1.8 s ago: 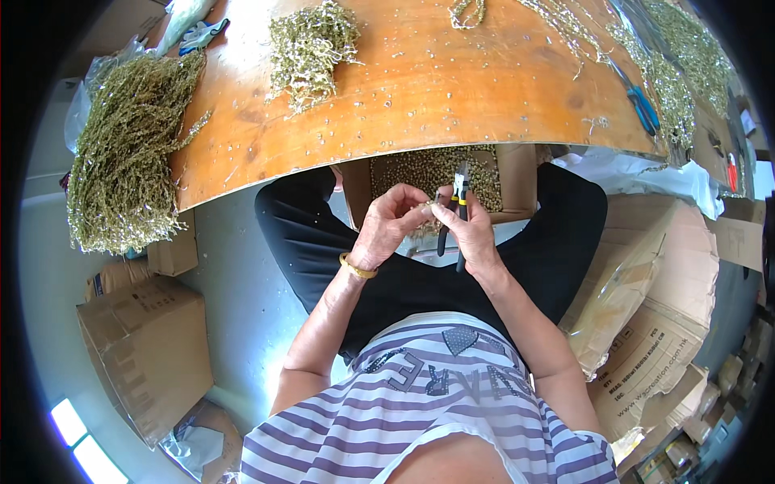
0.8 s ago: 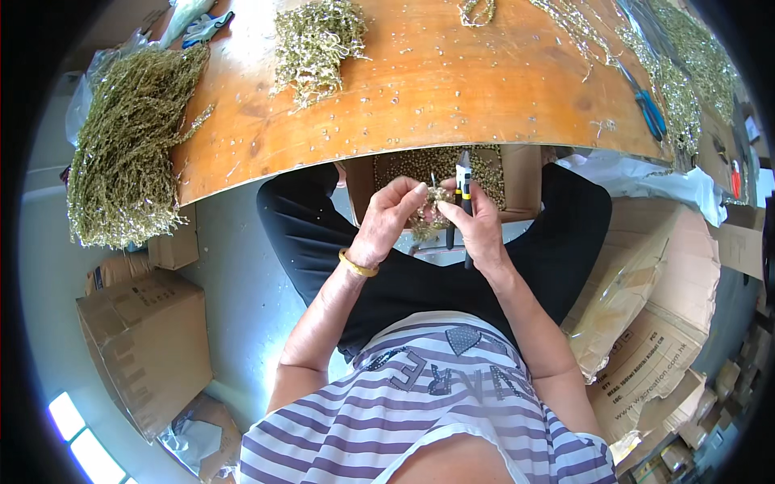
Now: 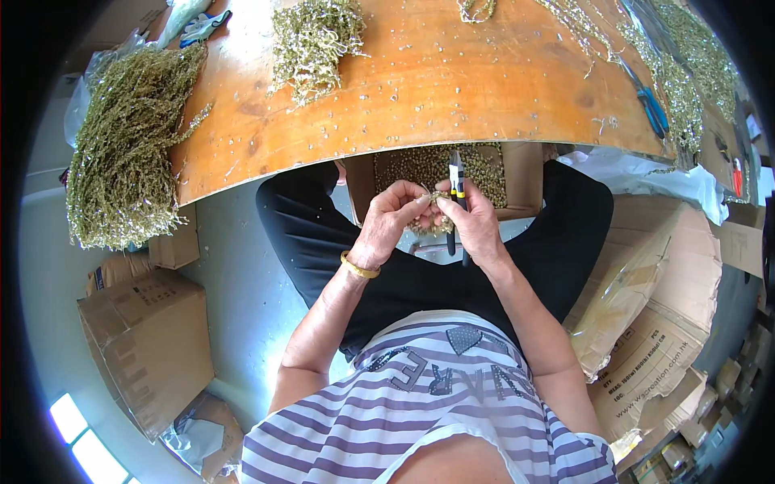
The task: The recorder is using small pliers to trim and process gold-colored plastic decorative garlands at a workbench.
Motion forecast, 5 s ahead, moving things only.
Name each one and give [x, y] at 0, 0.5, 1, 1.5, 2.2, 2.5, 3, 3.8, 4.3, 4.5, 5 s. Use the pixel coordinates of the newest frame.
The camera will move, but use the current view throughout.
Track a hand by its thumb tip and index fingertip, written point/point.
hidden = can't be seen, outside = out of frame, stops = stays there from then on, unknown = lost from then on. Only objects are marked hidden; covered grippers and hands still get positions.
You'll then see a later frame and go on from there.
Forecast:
black and yellow pliers: [458, 196] [457, 201] [455, 202] [465, 200] [490, 199] [520, 192] [492, 204] [487, 270] [467, 231] [467, 231] [469, 225]
gold garland strand: [432, 212] [429, 213] [429, 212] [434, 223] [442, 216] [456, 197] [469, 225] [424, 191] [440, 197] [432, 193] [438, 215]
left hand: [423, 196]/[428, 199] [431, 213]/[428, 206] [432, 211]/[431, 204] [419, 208]/[436, 209] [425, 197]/[446, 195] [404, 203]/[399, 202] [444, 208]/[449, 180] [432, 208]/[434, 193] [431, 209]/[433, 193] [430, 211]/[434, 194] [434, 200]/[438, 202]
right hand: [440, 201]/[437, 188] [441, 208]/[444, 195] [443, 211]/[446, 196] [451, 203]/[446, 191] [483, 189]/[475, 179] [519, 177]/[509, 166] [486, 204]/[473, 194] [485, 271]/[467, 260] [465, 250]/[477, 215] [463, 248]/[475, 217] [468, 241]/[475, 217]

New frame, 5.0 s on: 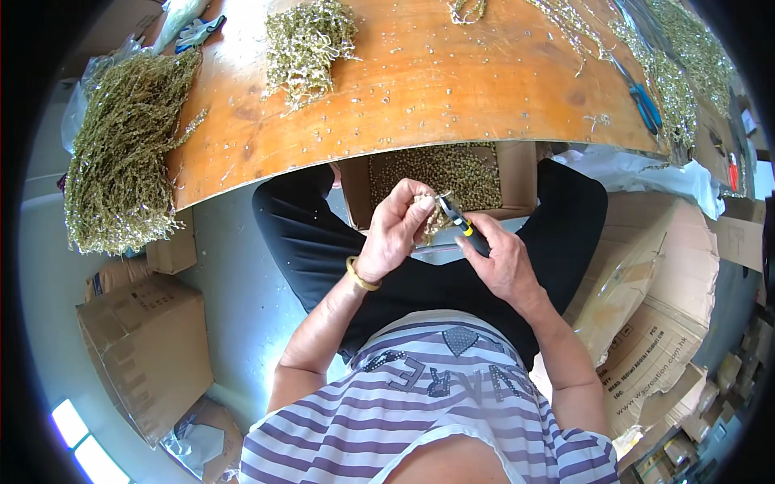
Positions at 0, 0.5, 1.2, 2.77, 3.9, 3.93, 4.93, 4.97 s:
black and yellow pliers: [464, 225] [475, 212] [466, 218] [469, 210] [501, 189] [506, 186] [545, 143] [548, 129]
gold garland strand: [432, 215] [405, 182] [442, 254] [434, 187] [429, 228] [429, 227] [501, 146] [505, 125]
left hand: [428, 201]/[432, 202] [427, 197]/[421, 188] [424, 195]/[430, 219] [441, 202]/[440, 193] [437, 198]/[437, 199] [436, 197]/[436, 198] [443, 114]/[451, 113] [449, 89]/[458, 90]
right hand: [463, 241]/[469, 217] [472, 229]/[481, 196] [463, 233]/[465, 203] [458, 228]/[461, 210] [487, 200]/[497, 182] [491, 201]/[499, 184] [533, 167]/[519, 148] [538, 152]/[524, 133]

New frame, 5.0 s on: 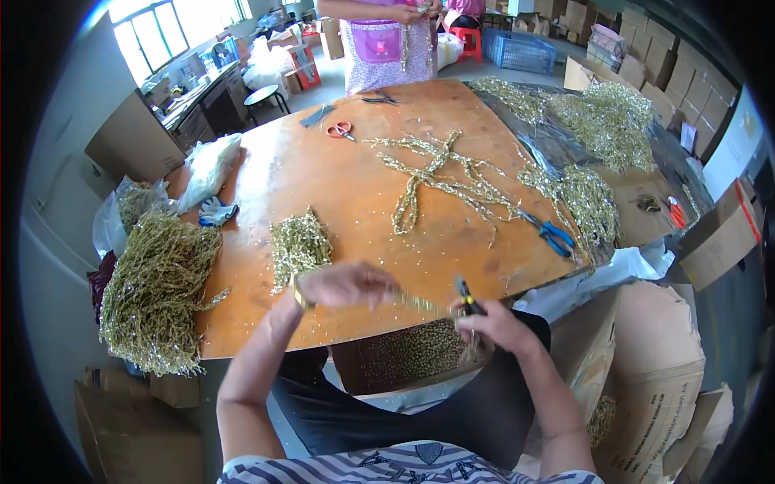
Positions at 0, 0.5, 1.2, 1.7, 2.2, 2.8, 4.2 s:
black and yellow pliers: [469, 301] [461, 231] [471, 214] [429, 274] [352, 228] [321, 215] [310, 235]
gold garland strand: [436, 309] [440, 220] [458, 212] [457, 220] stops
small bundle of gold garlands: [300, 247] [300, 247] [300, 247] [300, 247] [299, 251] [291, 262] [319, 241]
gold garland strand: hidden hidden hidden hidden hidden [261, 242] [194, 246]
left hand: [390, 297]/[399, 292] [410, 164]/[415, 163] [330, 180]/[333, 156] [275, 234]/[276, 246] [281, 221]/[281, 215] [245, 236]/[249, 228] [155, 213]/[168, 205]
right hand: [462, 322]/[453, 309] [447, 238]/[445, 241] [461, 227]/[470, 231] [421, 284]/[428, 270] [335, 241]/[339, 229] [307, 226]/[314, 217] [308, 248]/[318, 232]

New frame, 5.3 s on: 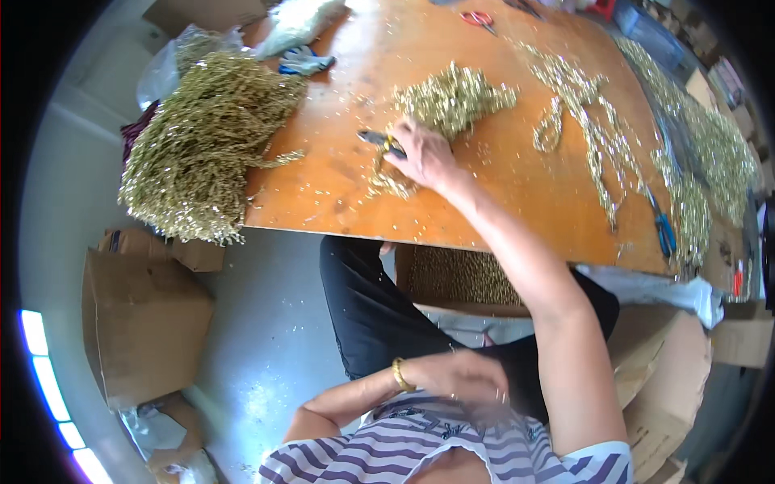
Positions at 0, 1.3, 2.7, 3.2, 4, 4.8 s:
black and yellow pliers: [385, 143] [495, 308] [482, 276] [497, 283] [503, 286] [508, 289]
gold garland strand: [484, 405] [464, 305] [445, 301] [467, 289] [477, 293] [482, 299]
left hand: [492, 383]/[500, 381] [467, 294]/[473, 293] [454, 285]/[455, 278] [462, 286]/[462, 278] [476, 298]/[482, 284] [476, 292]/[480, 289]
right hand: [386, 160]/[391, 140] [492, 322]/[501, 296] [468, 285]/[475, 274] [476, 290]/[484, 272] [487, 292]/[493, 279] [486, 301]/[493, 283]

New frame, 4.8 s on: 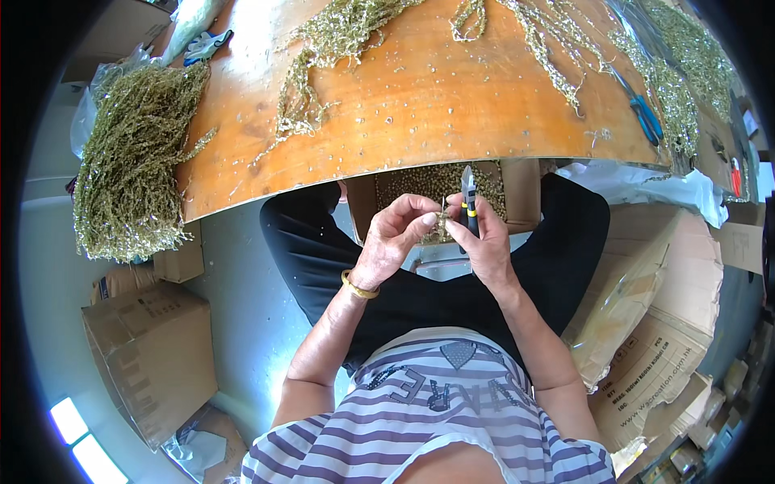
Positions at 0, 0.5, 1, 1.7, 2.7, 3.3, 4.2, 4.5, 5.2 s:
black and yellow pliers: [470, 207] [474, 208] [474, 207] [498, 211] [507, 223] [505, 216] [417, 264] [417, 261] [431, 254]
gold garland strand: [441, 225] [441, 234] [439, 230] [450, 236] [455, 223] [452, 222] [421, 217] [430, 223] [392, 197]
left hand: [430, 218]/[435, 213] [438, 232]/[441, 217] [432, 225]/[436, 216] [412, 218]/[427, 215] [401, 209]/[406, 224] [404, 207]/[414, 224] [384, 202]/[398, 215] [396, 211]/[408, 222] [334, 175]/[357, 184]
right hand: [447, 226]/[451, 203] [452, 225]/[454, 205] [455, 221]/[455, 206] [485, 226]/[476, 209] [508, 235]/[482, 234] [499, 233]/[477, 221] [418, 277]/[399, 274] [417, 274]/[400, 273] [426, 268]/[418, 253]

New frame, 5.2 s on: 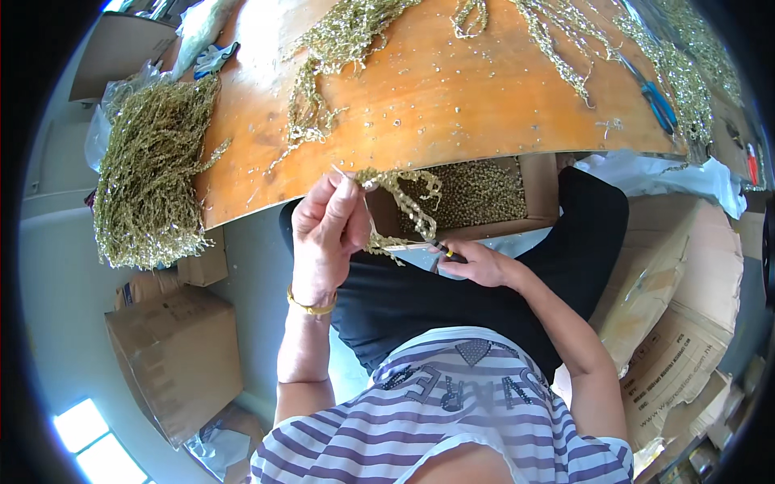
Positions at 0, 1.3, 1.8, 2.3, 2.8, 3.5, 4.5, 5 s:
black and yellow pliers: [448, 253] [447, 247] [440, 249] [460, 258] [465, 192] [474, 224] [480, 219] [472, 222]
gold garland strand: [400, 200] [395, 176] [400, 175] [398, 185] [443, 214] [424, 210] [391, 195] [428, 214]
left hand: [342, 181]/[365, 188] [343, 165]/[376, 169] [348, 166]/[383, 169] [364, 175]/[378, 190] [429, 214]/[439, 215] [426, 211]/[426, 199] [434, 211]/[424, 197] [435, 209]/[435, 202]
right hand: [443, 266]/[436, 251] [460, 284]/[437, 254] [456, 285]/[432, 258] [464, 291]/[460, 259] [445, 221]/[456, 176] [484, 250]/[488, 205] [488, 247]/[492, 201] [489, 248]/[486, 207]

